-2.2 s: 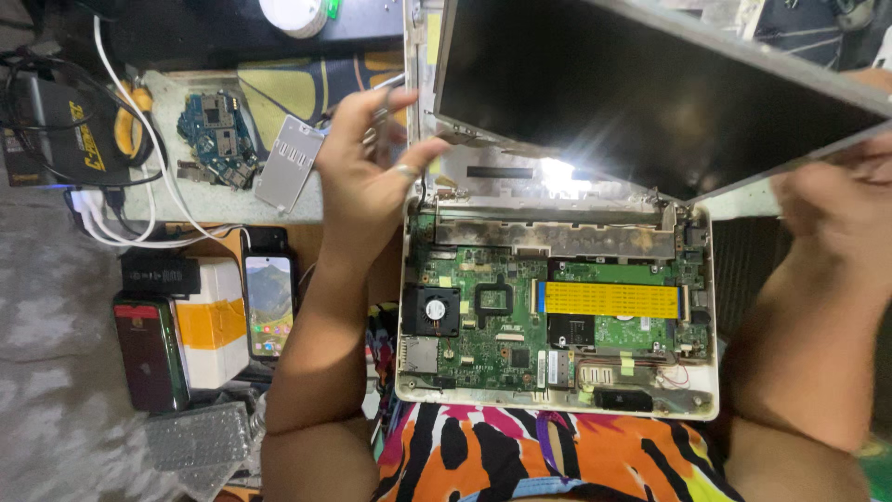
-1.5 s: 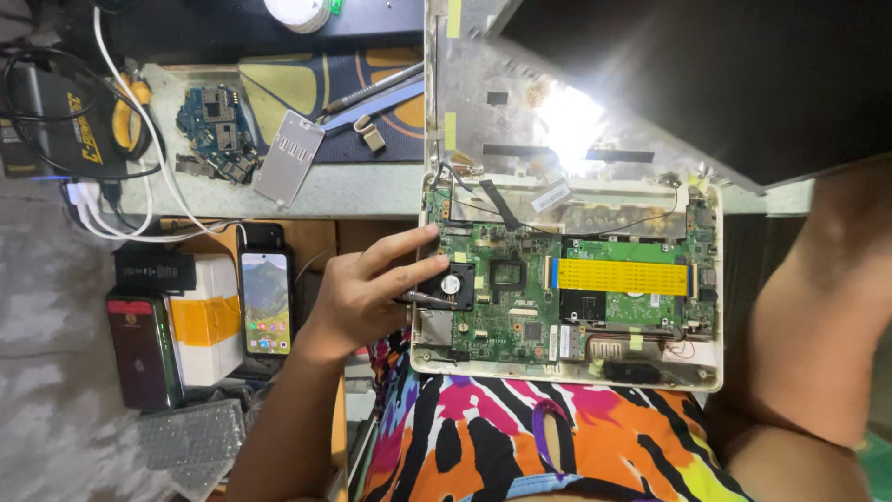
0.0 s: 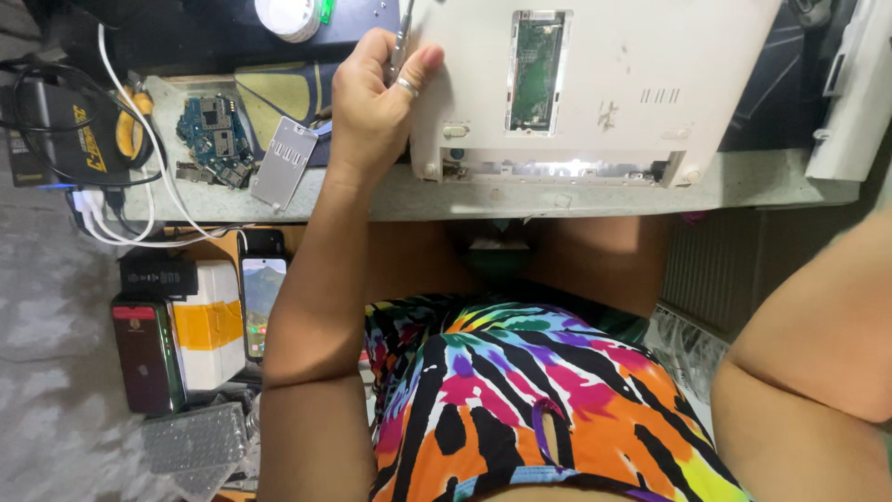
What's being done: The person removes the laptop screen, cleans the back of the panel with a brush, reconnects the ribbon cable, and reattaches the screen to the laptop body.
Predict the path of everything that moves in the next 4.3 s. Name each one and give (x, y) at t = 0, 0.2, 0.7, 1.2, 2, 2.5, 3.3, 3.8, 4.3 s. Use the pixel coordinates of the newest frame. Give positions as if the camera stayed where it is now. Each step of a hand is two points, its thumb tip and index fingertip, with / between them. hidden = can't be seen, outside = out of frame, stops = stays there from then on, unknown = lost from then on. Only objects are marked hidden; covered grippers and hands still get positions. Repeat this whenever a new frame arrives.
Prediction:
laptop LCD screen panel: hidden (872, 50) (707, 48) (651, 52) (584, 94) (595, 103) (587, 102) (650, 45) (626, 141)
white laptop body: (585, 84) (575, 84) (553, 95) outside stops
metal screwdriver with red cap: (400, 42) (398, 39) (386, 30) (377, 55) (382, 154) (389, 163) (384, 156) (355, 128) (333, 73)
left hand: (434, 48)/(410, 77) (437, 44)/(412, 77) (446, 41)/(390, 55) (411, 52)/(400, 82) (416, 166)/(427, 187) (417, 177)/(439, 181) (418, 174)/(440, 158) (406, 141)/(411, 122) (397, 94)/(399, 57)
right hand: outside/(877, 2) outside (881, 22)/outside (816, 13)/outside (730, 53)/outside (746, 67)/outside (772, 66)/outside (857, 100)/outside (827, 188)/(828, 181)

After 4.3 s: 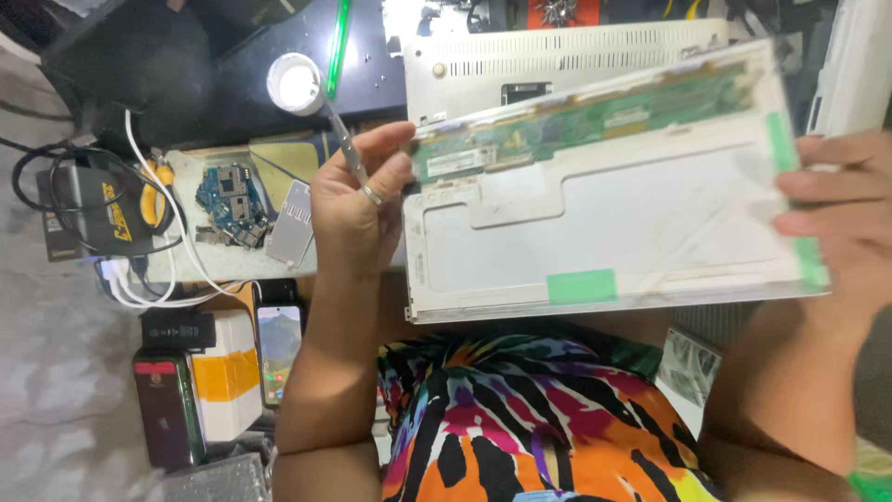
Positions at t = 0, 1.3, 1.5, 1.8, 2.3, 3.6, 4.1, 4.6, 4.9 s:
laptop LCD screen panel: (606, 188) (600, 162) (593, 172) (565, 110) (582, 70) (531, 51) (544, 45) (551, 41) (545, 49)
metal screwdriver with red cap: (346, 144) (384, 145) (385, 150) (342, 162) (378, 146) (342, 157) (345, 151) stops
left hand: (402, 158)/(402, 125) (395, 171)/(410, 125) (425, 172)/(439, 145) (387, 166)/(399, 144) (424, 176)/(424, 142) (396, 162)/(396, 131) stops
right hand: (792, 222)/(794, 214) (655, 105)/(617, 81) (625, 119)/(583, 98) (750, 53)/outside (752, 37)/outside (614, 160)/(635, 90) (619, 162)/(634, 91) (621, 165)/(629, 103) (619, 167)/(625, 88)

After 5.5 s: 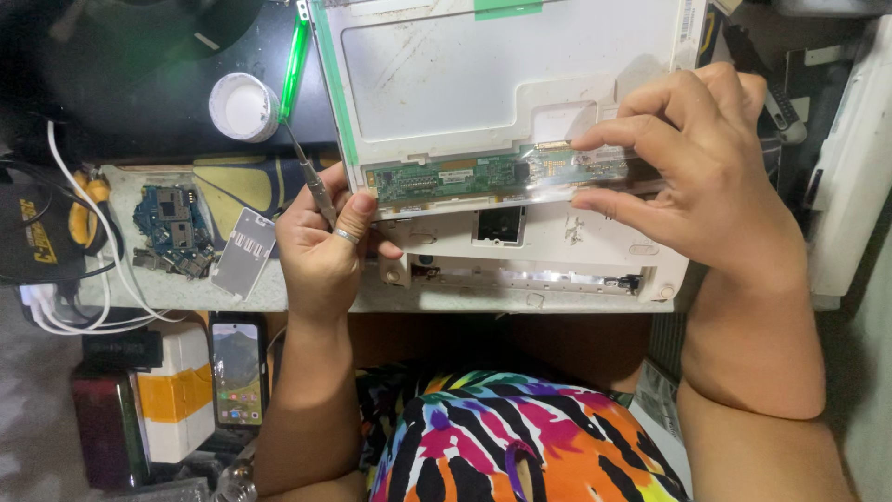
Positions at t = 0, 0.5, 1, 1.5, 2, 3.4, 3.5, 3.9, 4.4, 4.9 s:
laptop LCD screen panel: (505, 92) (509, 102) (500, 94) (500, 90) (547, 112) (583, 169) (584, 170) (560, 190) stops
metal screwdriver with red cap: (311, 179) (321, 180) (322, 170) (318, 170) (337, 175) (252, 68) (260, 69) (251, 118) stops
green toothbrush: (295, 63) (295, 63) (295, 63) (295, 63) (295, 63) (295, 63) (295, 63) (295, 63) (295, 63) (340, 76)
left hand: (363, 190)/(368, 157) (373, 186)/(376, 158) (373, 180)/(375, 153) (366, 178)/(371, 152) (380, 179)/(388, 150) (233, 99)/(235, 69) (241, 105)/(237, 67) (298, 123)/(284, 131) (290, 86)/(285, 73) (335, 32)/(344, 50)
right hand: (575, 209)/(588, 144) (722, 114)/(719, 81) (730, 106)/(707, 99) (718, 87)/(761, 104) (731, 115)/(740, 100) (737, 184)/(725, 192) (734, 188)/(720, 189) (713, 200)/(701, 199) (714, 195)/(701, 200) (711, 204)/(701, 206)

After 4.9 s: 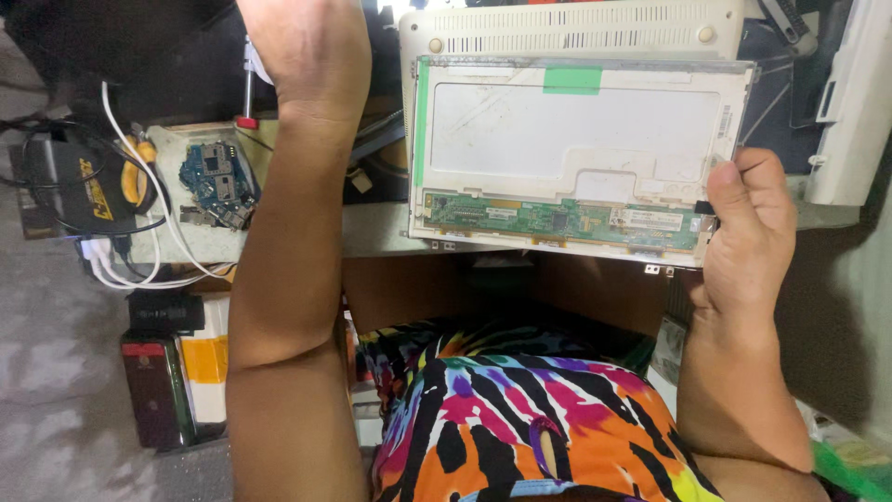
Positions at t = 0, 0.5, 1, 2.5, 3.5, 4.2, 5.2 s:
laptop LCD screen panel: (574, 156) (582, 142) (567, 187) (623, 157) (658, 177) (694, 185) (694, 165)
green toothbrush: (345, 33) (379, 51) (452, 196) (453, 111) (658, 168) (683, 216) (677, 229)
left hand: outside/(336, 9) (349, 90)/(360, 57) (422, 251)/(417, 231) (439, 186)/(430, 161) (629, 240)/(640, 192) (633, 307)/(661, 269) (619, 317)/(640, 281)
right hand: (729, 166)/(718, 168) (736, 161)/(721, 172) (700, 204)/(692, 202) (761, 208)/(746, 213) (752, 246)/(736, 233) (817, 268)/(781, 237) (834, 276)/(788, 253)

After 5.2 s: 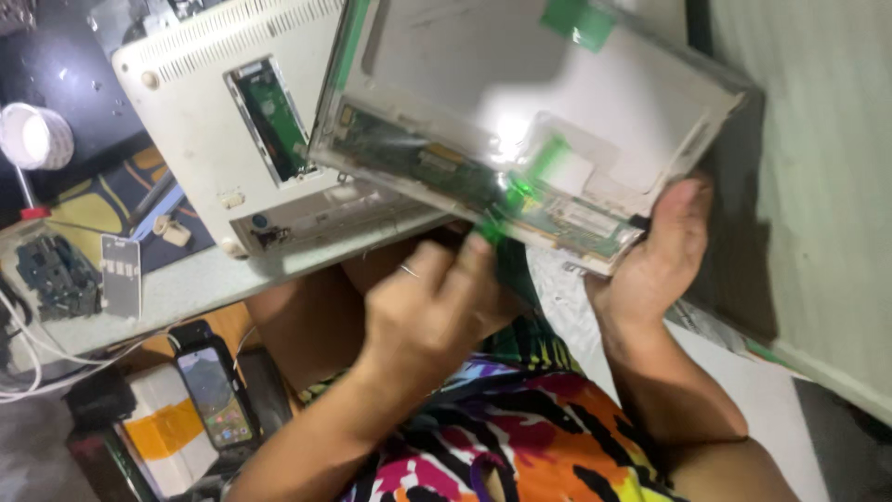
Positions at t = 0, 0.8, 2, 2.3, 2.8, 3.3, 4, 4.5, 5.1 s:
laptop LCD screen panel: (530, 114) (496, 116) (518, 95) (518, 87) (501, 98) (504, 98) (515, 109) (509, 108) (466, 149)
green toothbrush: (519, 192) (580, 201) (602, 254) (568, 284) (471, 266) (464, 235) (526, 168) (563, 196) (635, 211)
left hand: (498, 300)/(499, 259) (521, 270)/(526, 232) (519, 309)/(531, 275) (485, 330)/(499, 307) (426, 302)/(427, 288) (415, 297)/(423, 279) (506, 276)/(505, 241) (525, 285)/(523, 241) (570, 250)/(560, 210)
right hand: (693, 191)/(655, 177) (666, 170)/(629, 167) (684, 160)/(658, 155) (680, 163)/(653, 159) (670, 174)/(648, 144) (669, 168)/(642, 155) (684, 176)/(652, 157) (685, 165)/(650, 161) (637, 185)/(620, 165)

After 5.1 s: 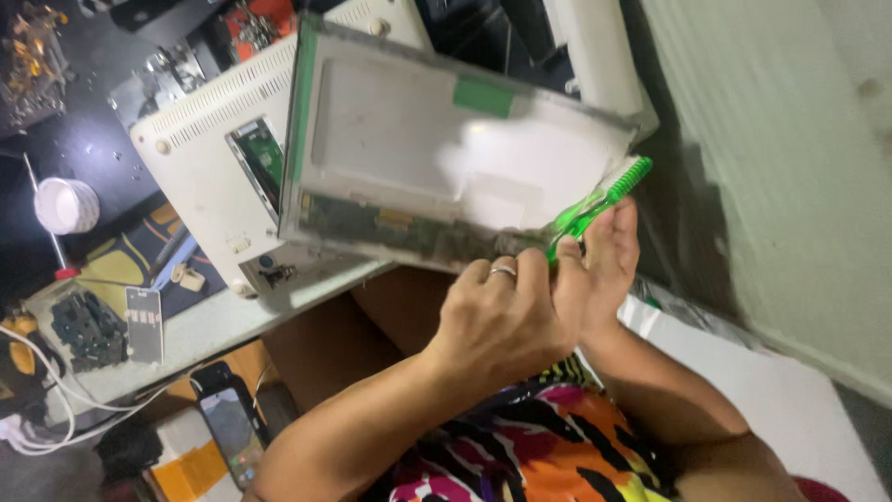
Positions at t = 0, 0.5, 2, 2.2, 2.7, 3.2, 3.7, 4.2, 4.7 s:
laptop LCD screen panel: (449, 165) (487, 148) (488, 118) (500, 122) (451, 132) (446, 152) (425, 204) (361, 141) (377, 148)
green toothbrush: (592, 206) (338, 89) (543, 297) (146, 135) (67, 60) (114, 121) stops
left hand: (548, 250)/(537, 213) (337, 192)/(330, 176) (481, 330)/(483, 311) (196, 210)/(174, 191) (75, 136)/(64, 107) (265, 204)/(263, 176) (358, 286)/(358, 257) (282, 255)/(275, 231) (260, 257)/(264, 215)
right hand: (609, 186)/(594, 169) (640, 195)/(610, 187) (640, 174)/(618, 157) (642, 173)/(624, 159) (620, 150)/(579, 137) (632, 141)/(603, 142) (569, 226)/(631, 142) (554, 201)/(555, 201) (566, 340)/(564, 335)

